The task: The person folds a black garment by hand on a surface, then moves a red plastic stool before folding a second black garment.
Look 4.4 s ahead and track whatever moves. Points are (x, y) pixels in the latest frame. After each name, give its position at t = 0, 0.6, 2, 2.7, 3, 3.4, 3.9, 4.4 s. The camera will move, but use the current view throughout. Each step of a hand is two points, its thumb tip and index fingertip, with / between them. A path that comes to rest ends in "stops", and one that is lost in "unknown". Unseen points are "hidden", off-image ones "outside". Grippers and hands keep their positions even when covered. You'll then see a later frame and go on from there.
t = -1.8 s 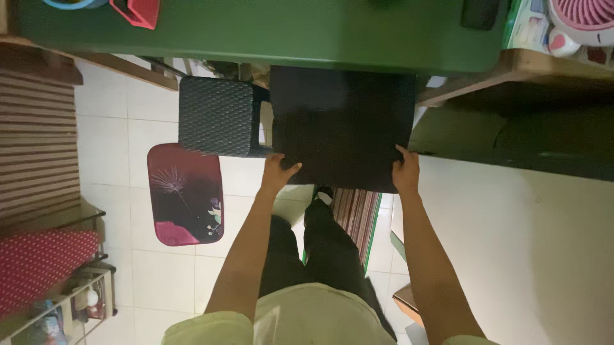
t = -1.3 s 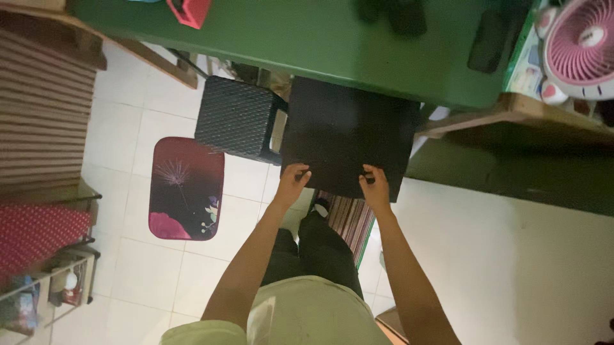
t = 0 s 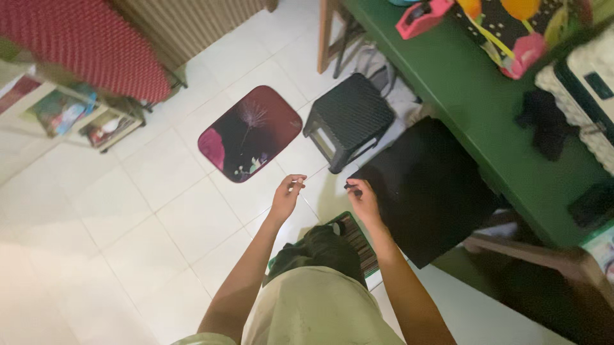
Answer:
left hand: (301, 180)/(305, 179) (225, 206)/(230, 203) (158, 275)/(165, 266) (156, 298)/(162, 289) (151, 321)/(156, 309) outside outside outside
right hand: (350, 192)/(349, 182) (284, 187)/(281, 179) (209, 225)/(201, 222) (189, 242)/(182, 240) (179, 261)/(173, 261) (143, 304)/(137, 304) outside outside

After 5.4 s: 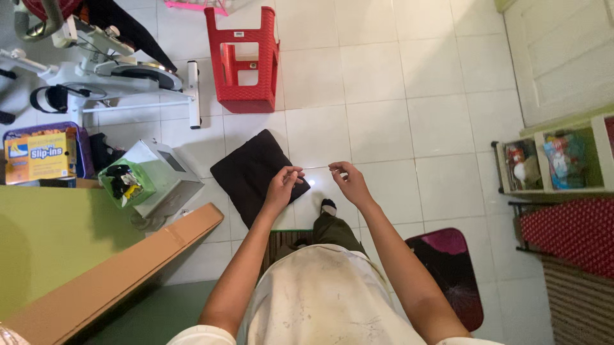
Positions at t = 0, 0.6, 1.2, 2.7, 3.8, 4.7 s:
red plastic stool: (245, 63) (245, 63) (245, 63) (245, 63) (252, 39) (281, 55)
left hand: (295, 173)/(301, 170) (298, 141)/(302, 141) (281, 115)/(286, 113) (243, 77)/(242, 79) (238, 52)/(220, 53) (257, 56)/(243, 55)
right hand: (334, 172)/(331, 167) (331, 137)/(328, 133) (320, 108)/(317, 105) (281, 70)/(283, 64) (267, 59)/(277, 40) (293, 67)/(308, 53)

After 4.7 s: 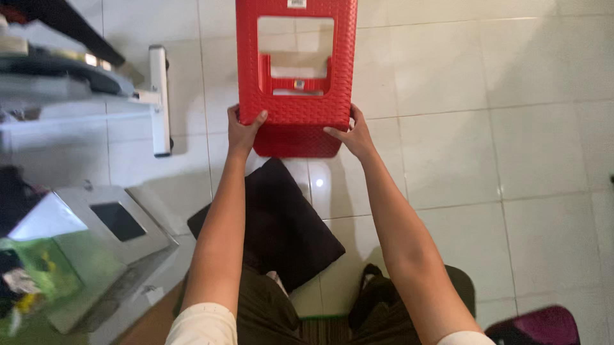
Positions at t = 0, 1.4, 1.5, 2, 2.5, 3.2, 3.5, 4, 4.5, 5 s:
red plastic stool: (296, 81) outside outside outside outside outside outside outside outside outside
left hand: (267, 112)/(242, 103) outside/(535, 304) outside outside outside outside outside outside outside outside
right hand: (326, 129)/(350, 103) outside outside outside outside outside outside outside outside outside

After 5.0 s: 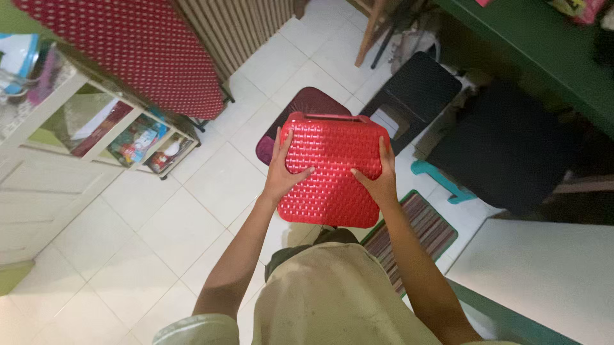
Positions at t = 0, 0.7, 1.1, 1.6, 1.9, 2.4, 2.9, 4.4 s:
red plastic stool: (332, 171) (364, 142) (361, 137) (367, 135) (363, 133) (372, 131) (372, 125) (368, 130)
left hand: (314, 172)/(291, 129) (348, 135)/(341, 89) (345, 129)/(343, 80) (350, 129)/(354, 88) (347, 127)/(355, 87) (351, 132)/(360, 88) (349, 130)/(359, 84) (349, 133)/(360, 89)
right hand: (350, 171)/(382, 136) (382, 148)/(426, 124) (380, 145)/(421, 125) (377, 147)/(423, 124) (373, 148)/(420, 128) (379, 149)/(430, 127) (380, 144)/(427, 124) (379, 144)/(421, 125)

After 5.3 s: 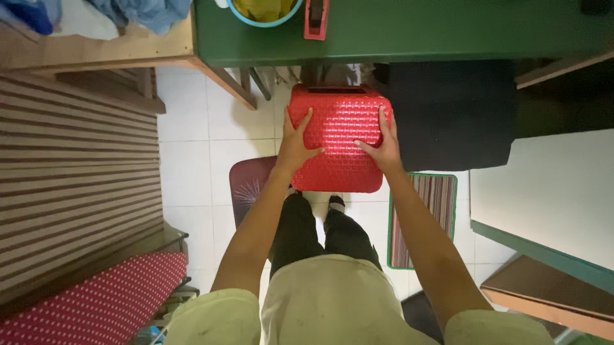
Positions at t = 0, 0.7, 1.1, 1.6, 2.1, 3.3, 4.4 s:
red plastic stool: (339, 140) (339, 139) (339, 135) (340, 128) (341, 113) stops
left hand: (325, 152)/(311, 106) (327, 146)/(310, 104) (330, 138)/(312, 98) (331, 126)/(314, 92) (335, 146)/(334, 116) (326, 162)/(324, 140) (291, 181)/(285, 167)
right hand: (354, 144)/(383, 105) (355, 141)/(382, 103) (356, 137)/(381, 100) (358, 132)/(378, 94) (353, 148)/(361, 112) (347, 164)/(354, 138) (316, 179)/(317, 159)

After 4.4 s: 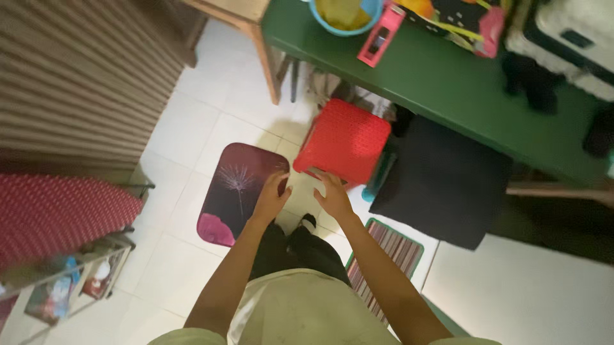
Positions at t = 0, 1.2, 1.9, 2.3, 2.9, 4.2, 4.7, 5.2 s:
left hand: (290, 188)/(288, 174) (131, 232)/(126, 224) (42, 330)/(38, 326) outside outside outside outside outside
right hand: (314, 192)/(319, 174) (150, 215)/(139, 202) (66, 298)/(51, 293) (34, 340)/(18, 338) outside outside outside outside

